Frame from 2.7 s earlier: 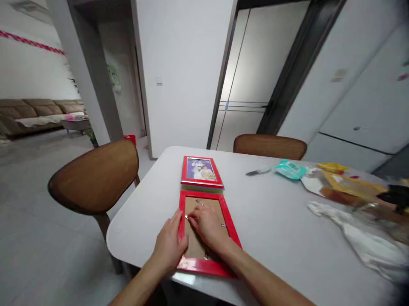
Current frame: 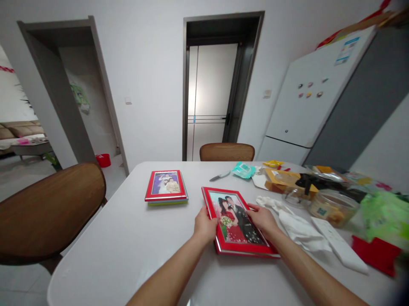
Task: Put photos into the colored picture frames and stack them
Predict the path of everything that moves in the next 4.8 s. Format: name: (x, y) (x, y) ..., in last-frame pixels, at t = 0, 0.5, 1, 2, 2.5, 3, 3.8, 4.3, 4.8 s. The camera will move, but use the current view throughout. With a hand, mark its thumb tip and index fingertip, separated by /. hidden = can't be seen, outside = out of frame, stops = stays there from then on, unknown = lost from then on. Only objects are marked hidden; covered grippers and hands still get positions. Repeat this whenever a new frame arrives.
red picture frame: (166, 184) (166, 184) (166, 185) (166, 217) (164, 242) (168, 248) stops
brown backing board of red frame: hidden hidden hidden hidden (158, 240) (164, 246) (157, 249) stops
purple wedding photo with cream paper insert: (166, 183) (166, 183) (166, 183) (161, 222) hidden hidden hidden hidden hidden
left hand: (220, 220)/(217, 208) (212, 216)/(215, 210) (156, 204)/(157, 191) (146, 229)/(147, 211) (142, 254)/(139, 224) (138, 259)/(138, 233) stops
right hand: (246, 209)/(246, 204) (246, 209)/(243, 205) (185, 193)/(186, 192) (170, 244)/(166, 227) unknown

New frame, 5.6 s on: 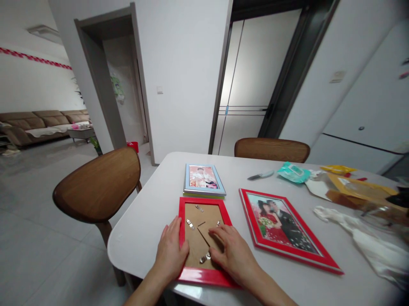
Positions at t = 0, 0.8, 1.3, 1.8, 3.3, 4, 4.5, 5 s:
red picture frame: (206, 240) (210, 241) (217, 240) (218, 240) (216, 243) stops
brown backing board of red frame: (204, 237) (153, 231) (154, 235) (150, 235) stops
purple wedding photo with cream paper insert: hidden (209, 237) (216, 236) (214, 229) (183, 218) (218, 238) stops
left hand: (184, 240)/(182, 219) (140, 223)/(139, 227) (147, 226)/(145, 218) (236, 234)/(224, 200) (203, 236)/(195, 212) (207, 245)/(205, 217) (201, 255)/(202, 228) (203, 257)/(204, 233)
right hand: (215, 248)/(210, 234) (230, 231)/(230, 217) (237, 225)/(239, 209) (234, 218)/(235, 203) (195, 218)/(189, 209) (230, 222)/(229, 209) stops

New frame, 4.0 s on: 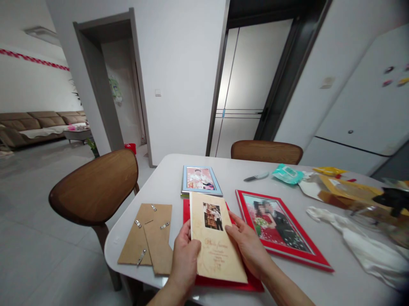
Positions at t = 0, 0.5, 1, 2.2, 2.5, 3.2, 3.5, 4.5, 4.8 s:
red picture frame: (219, 247) (219, 247) (219, 247) (219, 247) (219, 247) (219, 247) (219, 247) (207, 233) (207, 232)
brown backing board of red frame: (149, 236) (149, 236) (149, 236) (149, 236) (150, 236) (194, 232) (211, 234) (206, 232) (206, 231)
left hand: (203, 245)/(201, 218) (198, 255)/(198, 229) (200, 257)/(201, 234) (208, 270)/(206, 242) (145, 272)/(145, 239) (184, 268)/(186, 237) (208, 270)/(208, 246) (204, 288)/(199, 270) (203, 285)/(199, 268)
right hand: (226, 222)/(225, 209) (226, 225)/(221, 210) (225, 225)/(224, 209) (218, 225)/(219, 222) (171, 249)/(172, 239) (216, 258)/(207, 237) (237, 263)/(228, 245) (215, 268)/(204, 258) (216, 272)/(206, 264)

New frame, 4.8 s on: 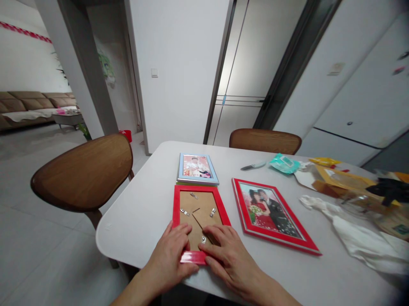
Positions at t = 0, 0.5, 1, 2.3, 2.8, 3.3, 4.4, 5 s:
red picture frame: (201, 223) (203, 224) (201, 226) (202, 225) (200, 225) (207, 218) (274, 204) (271, 208)
brown backing board of red frame: (200, 220) (202, 222) (200, 222) (199, 224) (198, 224) (208, 216) hidden hidden
left hand: (195, 271)/(191, 255) (195, 268)/(191, 255) (194, 269)/(190, 256) (195, 273)/(191, 254) (195, 270)/(192, 251) (200, 259)/(192, 251) (264, 223)/(257, 205) (191, 184)/(188, 171)
right hand: (208, 259)/(199, 251) (218, 215)/(212, 210) (211, 218)/(204, 214) (193, 201)/(190, 199) (194, 189)/(197, 193) unknown

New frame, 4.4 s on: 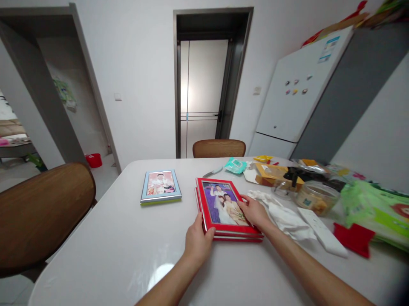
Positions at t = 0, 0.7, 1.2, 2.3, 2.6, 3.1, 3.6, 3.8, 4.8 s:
light blue picture frame: (160, 185) (161, 184) (158, 189) (149, 261) (152, 258) (153, 257) (146, 260) stops
brown backing board of blue frame: hidden hidden hidden (131, 264) (139, 258) (138, 256) (131, 258) (130, 260) (129, 261)
left hand: (212, 228)/(207, 212) (152, 204)/(149, 191) (150, 213)/(151, 204) (120, 255)/(122, 231) (122, 261)/(122, 237) (123, 267)/(123, 239) (123, 268)/(123, 241) stops
right hand: (239, 200)/(239, 195) (180, 193)/(182, 187) unknown

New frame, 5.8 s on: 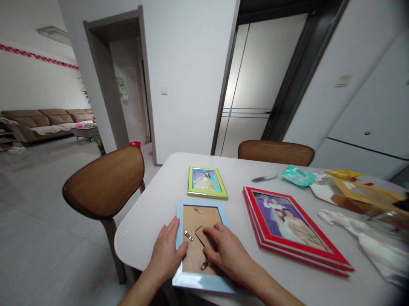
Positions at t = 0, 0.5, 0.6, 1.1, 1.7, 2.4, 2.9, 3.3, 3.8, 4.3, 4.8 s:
light blue picture frame: (208, 244) (221, 262) (221, 262) (213, 245) (228, 244) (222, 244) stops
brown backing board of blue frame: (204, 240) (195, 224) (177, 223) (152, 232) stops
pink wedding photo with cream paper insert: hidden (214, 242) (214, 242) (214, 242) (221, 235) (181, 232) (186, 236) (186, 213) (214, 234) (221, 238) (218, 240)
left hand: (183, 242)/(181, 220) (176, 216)/(178, 213) (161, 216)/(162, 214) (141, 224)/(140, 223) (246, 240)/(224, 204) (163, 228)/(159, 209) (168, 232)/(167, 218) (205, 239)/(196, 213) (197, 236)/(197, 217) (202, 260)/(200, 231) (197, 263)/(198, 238)
right hand: (209, 249)/(204, 236) (205, 226)/(201, 214) (212, 222)/(209, 210) (232, 232)/(230, 216) (240, 220)/(241, 202) (241, 233)/(238, 220) (229, 231)/(227, 215) (194, 219)/(186, 209) (230, 221)/(232, 206) (234, 225)/(232, 211) (228, 230)/(227, 226)

